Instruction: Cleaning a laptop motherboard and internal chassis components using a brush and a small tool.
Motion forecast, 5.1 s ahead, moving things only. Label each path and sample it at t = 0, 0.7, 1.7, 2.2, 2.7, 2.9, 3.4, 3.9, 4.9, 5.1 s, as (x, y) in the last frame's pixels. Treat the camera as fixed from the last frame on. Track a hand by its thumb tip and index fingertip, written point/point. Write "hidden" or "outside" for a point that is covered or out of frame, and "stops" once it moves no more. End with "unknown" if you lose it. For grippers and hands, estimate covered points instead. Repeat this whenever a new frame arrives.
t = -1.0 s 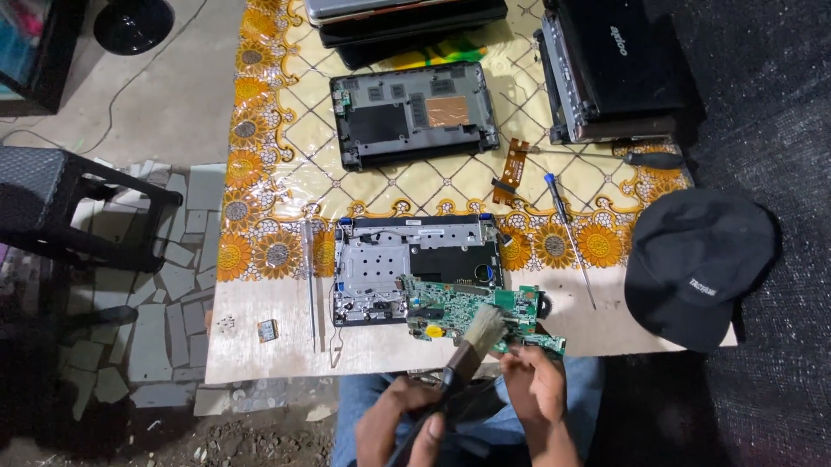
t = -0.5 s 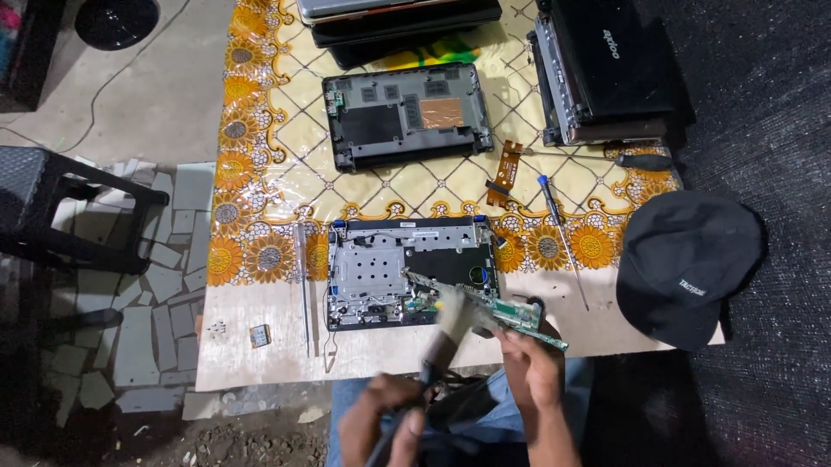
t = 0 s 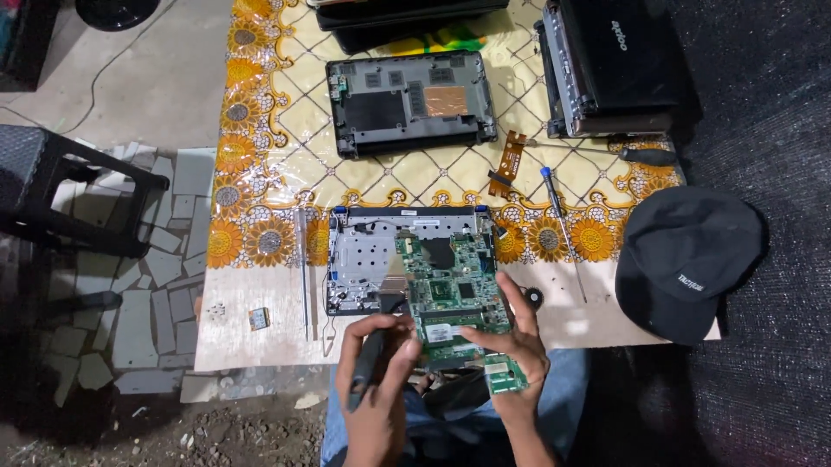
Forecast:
paintbrush with black handle: (380, 327) (337, 335) (414, 393) (403, 381) (381, 348) (373, 338) (364, 355) (381, 332) (345, 304) (352, 308)
green laptop motherboard: (457, 301) (451, 300) (462, 302) (457, 310) (453, 321) (456, 321) (457, 328) (463, 329) stops
left hand: (409, 348)/(394, 324) (347, 346)/(355, 329) (416, 402)/(420, 400) (404, 397)/(408, 385) (377, 366)/(375, 347) (370, 353)/(376, 345) (353, 358)/(369, 357) (354, 344)/(363, 339) (368, 363)/(337, 308) (370, 365)/(345, 308)
right hand: (462, 347)/(462, 339) (473, 327)/(469, 303) (484, 334)/(478, 311) (485, 336)/(481, 306) (481, 345)/(479, 328) (485, 348)/(480, 320) (485, 354)/(481, 327) (497, 355)/(494, 331) stops

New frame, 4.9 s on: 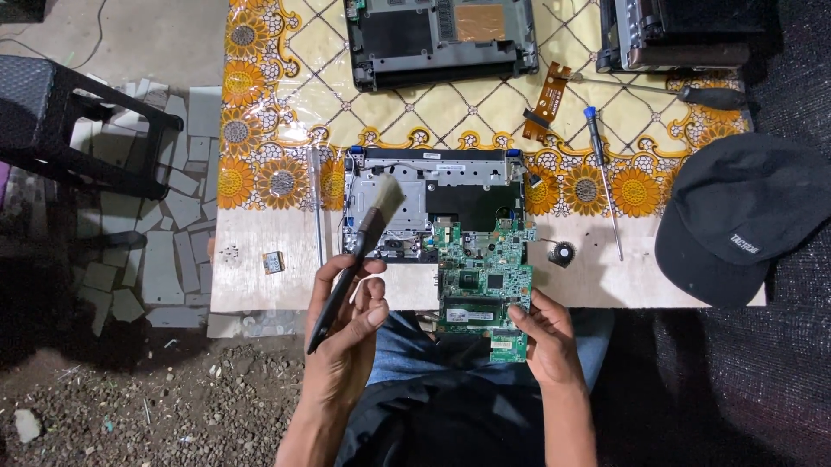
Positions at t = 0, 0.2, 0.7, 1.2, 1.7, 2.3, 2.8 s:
paintbrush with black handle: (357, 256) (364, 260) (371, 261) (388, 282) (391, 290) (378, 284) (383, 300)
left hand: (380, 317)/(349, 259) (383, 320)/(358, 260) (372, 307)/(367, 257) (352, 297)/(364, 303) (350, 297)/(363, 304) (335, 289)/(351, 296) (332, 292)/(347, 302)
right hand: (513, 314)/(509, 289) (512, 314)/(508, 287) (511, 315)/(509, 287) (513, 313)/(508, 289) (526, 314)/(522, 289) (531, 317)/(526, 291) (529, 321)/(528, 298)

